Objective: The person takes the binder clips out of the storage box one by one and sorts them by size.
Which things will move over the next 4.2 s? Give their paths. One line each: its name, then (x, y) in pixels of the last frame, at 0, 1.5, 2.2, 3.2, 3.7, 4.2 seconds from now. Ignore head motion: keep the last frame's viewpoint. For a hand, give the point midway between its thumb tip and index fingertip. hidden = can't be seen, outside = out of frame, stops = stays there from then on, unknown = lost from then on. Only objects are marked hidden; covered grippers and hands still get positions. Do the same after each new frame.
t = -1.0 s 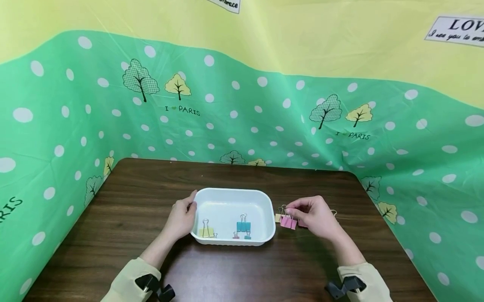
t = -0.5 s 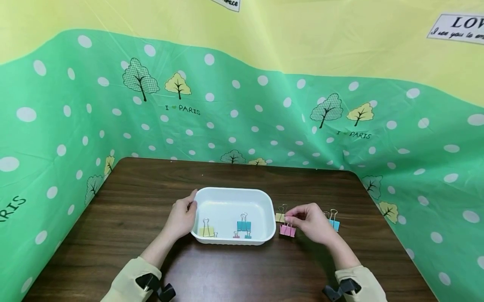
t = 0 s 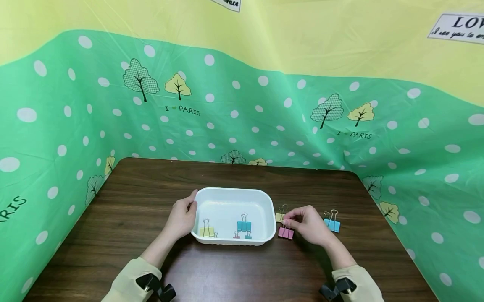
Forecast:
medium blue binder clip: (244, 225) (244, 225) (244, 225) (244, 225) (246, 221) (262, 215)
right hand: (291, 224) (276, 206) (252, 209) (248, 219) (253, 214) (270, 208)

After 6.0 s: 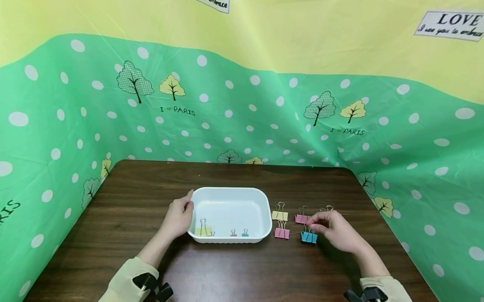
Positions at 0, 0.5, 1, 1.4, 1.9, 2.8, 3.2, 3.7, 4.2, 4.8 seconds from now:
right hand: (317, 227) (315, 229) (311, 217) (284, 207) (243, 203) (215, 212) (211, 219) (209, 225) (209, 226) (214, 219)

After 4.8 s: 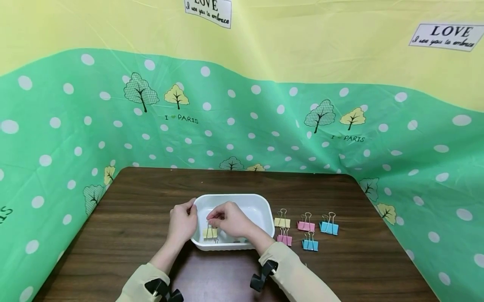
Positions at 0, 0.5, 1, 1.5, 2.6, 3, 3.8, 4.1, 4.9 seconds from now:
medium yellow binder clip: (210, 232) (218, 225) (235, 217) (267, 216) (327, 234) (337, 239) (339, 250) stops
right hand: (215, 224) (222, 215) (242, 208) (274, 207) (335, 224) (345, 230) (346, 242) (346, 241) (332, 222)

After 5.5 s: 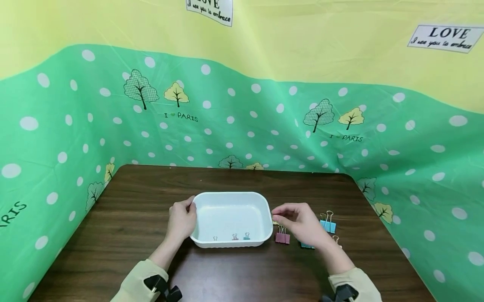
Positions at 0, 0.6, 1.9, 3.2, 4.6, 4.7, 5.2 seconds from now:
small blue binder clip: (247, 237) (247, 237) (245, 235) (279, 242) (282, 255) stops
right hand: (280, 219) (252, 222) (251, 231) (284, 240) (287, 242) (285, 239) (263, 223)

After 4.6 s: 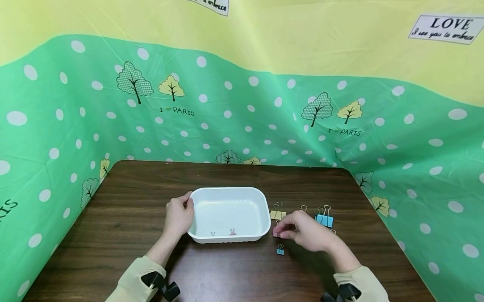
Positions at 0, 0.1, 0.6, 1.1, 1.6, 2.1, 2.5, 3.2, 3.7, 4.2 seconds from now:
small pink binder clip: (233, 232) (233, 232) (233, 232) (233, 232) (233, 232) (233, 232) (236, 225) (266, 221) (289, 232) (301, 240)
right hand: (285, 237) (283, 234) (261, 219) (241, 217) (237, 230) (238, 231) (243, 222) (273, 218) (297, 228) (309, 236)

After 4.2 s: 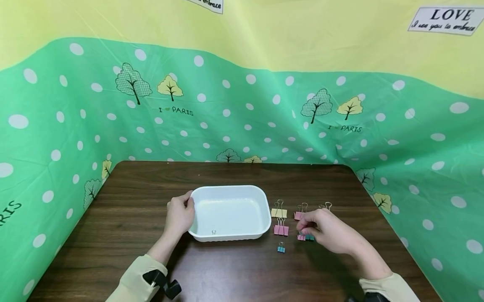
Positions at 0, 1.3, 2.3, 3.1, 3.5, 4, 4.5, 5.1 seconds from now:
small pink binder clip: (301, 237) (308, 251) (308, 252) (308, 252) (308, 252) (308, 252) hidden hidden
small yellow binder clip: (213, 232) (213, 232) (213, 232) (213, 232) (213, 232) (213, 232) (218, 227) (234, 219)
right hand: (309, 234) (314, 248) (270, 220) (224, 223) (220, 232) (220, 232) (225, 223) (239, 216)

